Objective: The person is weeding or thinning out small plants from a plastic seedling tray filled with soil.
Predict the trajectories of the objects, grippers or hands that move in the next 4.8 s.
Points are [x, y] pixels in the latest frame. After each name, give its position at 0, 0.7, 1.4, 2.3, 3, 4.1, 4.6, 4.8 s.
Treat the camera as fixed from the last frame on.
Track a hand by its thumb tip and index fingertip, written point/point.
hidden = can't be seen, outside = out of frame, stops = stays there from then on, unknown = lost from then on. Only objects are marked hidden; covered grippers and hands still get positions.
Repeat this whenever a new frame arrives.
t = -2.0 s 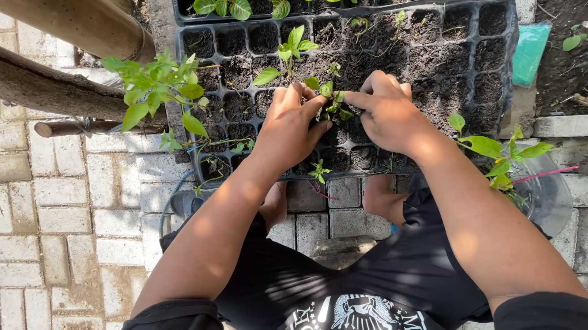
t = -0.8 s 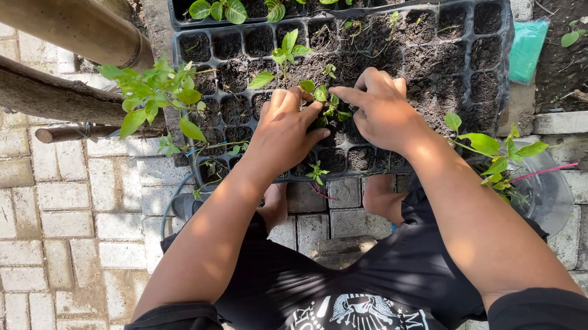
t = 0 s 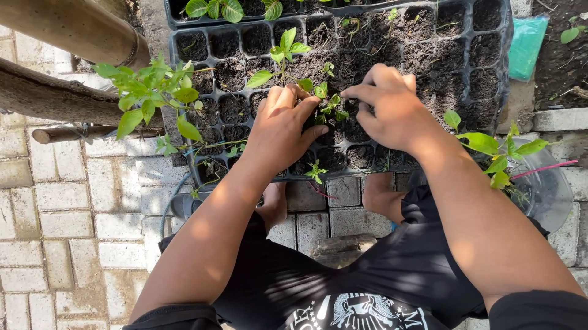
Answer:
left hand: [328, 130]/[316, 105] [322, 113]/[316, 105] [321, 111]/[314, 104] [325, 122]/[320, 114] [323, 126]/[320, 119] [331, 140]/[322, 110] [324, 141]/[321, 107] [325, 142]/[321, 110]
right hand: [362, 107]/[349, 99] [334, 103]/[342, 105] [344, 107]/[350, 104] [350, 139]/[333, 114] [361, 134]/[340, 106] [363, 138]/[344, 120] [370, 116]/[350, 96] [359, 114]/[337, 97]

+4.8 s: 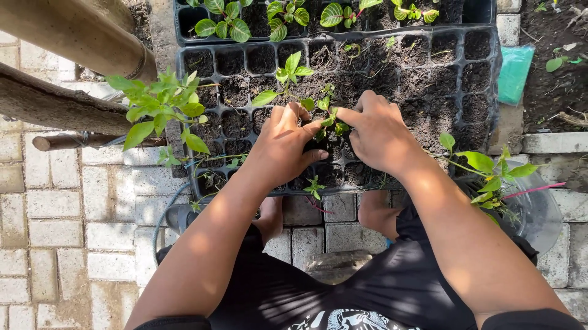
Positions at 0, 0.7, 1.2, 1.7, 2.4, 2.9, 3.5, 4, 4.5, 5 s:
red-stemmed seedling with two striped leaves: [347, 14] [347, 14] [341, 19] [347, 52] [357, 102] [353, 107] [360, 111] [359, 104] [356, 112] [356, 112]
left hand: [325, 156]/[322, 126] [314, 143]/[311, 129] [311, 127]/[312, 119] [324, 127]/[316, 127] [329, 130]/[318, 130] [328, 131]/[317, 130] [328, 132]/[315, 132] [318, 125]/[315, 124] [312, 136]/[319, 117] [312, 135]/[317, 119]
right hand: [358, 130]/[338, 114] [403, 101]/[403, 89] [355, 21]/[357, 18] unknown

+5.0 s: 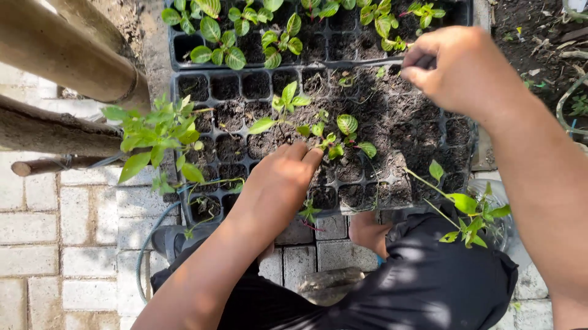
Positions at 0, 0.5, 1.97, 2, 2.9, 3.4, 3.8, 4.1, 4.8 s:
yellow-green veined seedling: [273, 50] hidden [356, 166] [355, 163] [333, 167] [337, 176] [340, 170] [328, 167] [323, 170]
small yellow-green striped seedling: [290, 39] hidden [326, 143] [326, 151] [305, 157] [315, 155] [303, 148] [293, 148] [294, 150]
left hand: [310, 168]/[315, 153] [323, 25]/[330, 25] [333, 176]/[322, 175] [329, 181]/[320, 177] [325, 189]/[322, 181] [324, 184]/[327, 182] [315, 182]/[316, 175] [302, 174]/[309, 168] [302, 177]/[307, 169]
right hand: [414, 73]/[411, 60] [377, 32]/[383, 22] [383, 175]/[385, 158] [379, 176]/[381, 161] [344, 182]/[348, 176] [344, 193]/[345, 183] [345, 187]/[351, 181] [337, 182]/[341, 176] [330, 185]/[337, 183]

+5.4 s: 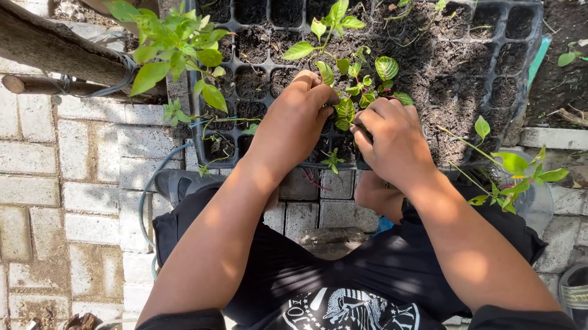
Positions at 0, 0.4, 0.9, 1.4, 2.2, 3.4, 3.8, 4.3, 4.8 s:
yellow-green veined seedling: [345, 113] [347, 120] [347, 118] [348, 120] [350, 124] [342, 108] [362, 127] stops
small yellow-green striped seedling: [325, 74] [333, 75] [332, 77] [328, 78] [320, 83] [332, 81] [330, 80] [372, 82] [381, 79]
left hand: [330, 105]/[336, 97] [333, 112]/[339, 102] [341, 116]/[345, 106] [342, 117]/[347, 105] [326, 105]/[327, 92] [334, 98]/[335, 88] [337, 102]/[327, 89] [357, 107]/[346, 69] [365, 111]/[359, 75]
right hand: [354, 127]/[362, 124] [360, 135]/[366, 126] [358, 134]/[361, 121] [360, 129]/[367, 119] [375, 117]/[373, 107] [347, 124]/[350, 117] [384, 102]/[385, 92] [410, 84]/[413, 75] [388, 106]/[393, 87]

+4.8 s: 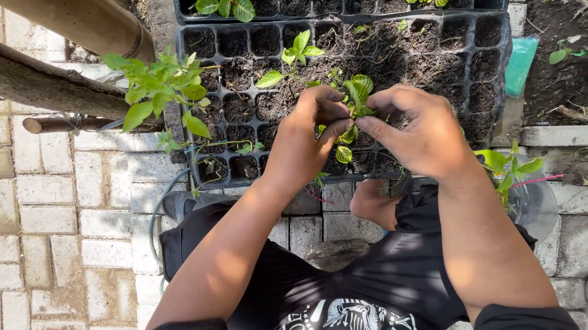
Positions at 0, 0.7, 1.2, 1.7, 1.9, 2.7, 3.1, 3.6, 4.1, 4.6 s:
small yellow-green striped seedling: [356, 99] [395, 92] [393, 95] [389, 100] [384, 103] [394, 106] [389, 104] [401, 104] stops
left hand: [346, 129]/[335, 96] [343, 115]/[342, 106] [341, 117]/[341, 106] [342, 118]/[341, 106] [343, 119]/[343, 107] [341, 118]/[341, 107] [339, 114]/[335, 109] [320, 109]/[319, 105] [315, 109]/[313, 104] [258, 49]/[245, 29]
right hand: [367, 123]/[370, 105] [410, 99]/[409, 94] [408, 101]/[407, 97] [403, 103]/[403, 97] [400, 105]/[401, 99] [414, 108]/[406, 84] [404, 100]/[402, 96] [454, 61]/[474, 59] outside [264, 20]/outside

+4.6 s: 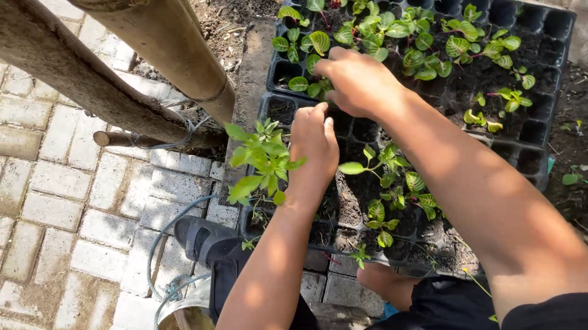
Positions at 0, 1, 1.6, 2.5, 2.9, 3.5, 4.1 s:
seedling with broad round green leaves: [314, 85] [357, 92] [358, 97] [363, 147] hidden hidden hidden
dark-leaved seedling with red stem: [424, 64] [421, 66] [420, 71] [408, 210] [366, 213] [365, 205] [368, 205]
left hand: [329, 123]/[324, 105] [352, 106]/[346, 100] [353, 110]/[348, 106] [363, 137]/[358, 129] unknown
right hand: [337, 97]/[322, 72] [425, 80]/[427, 60] [413, 80]/[420, 67] [414, 221]/[418, 206] [367, 220]/[366, 211] [364, 209]/[366, 201] [367, 209]/[369, 203]

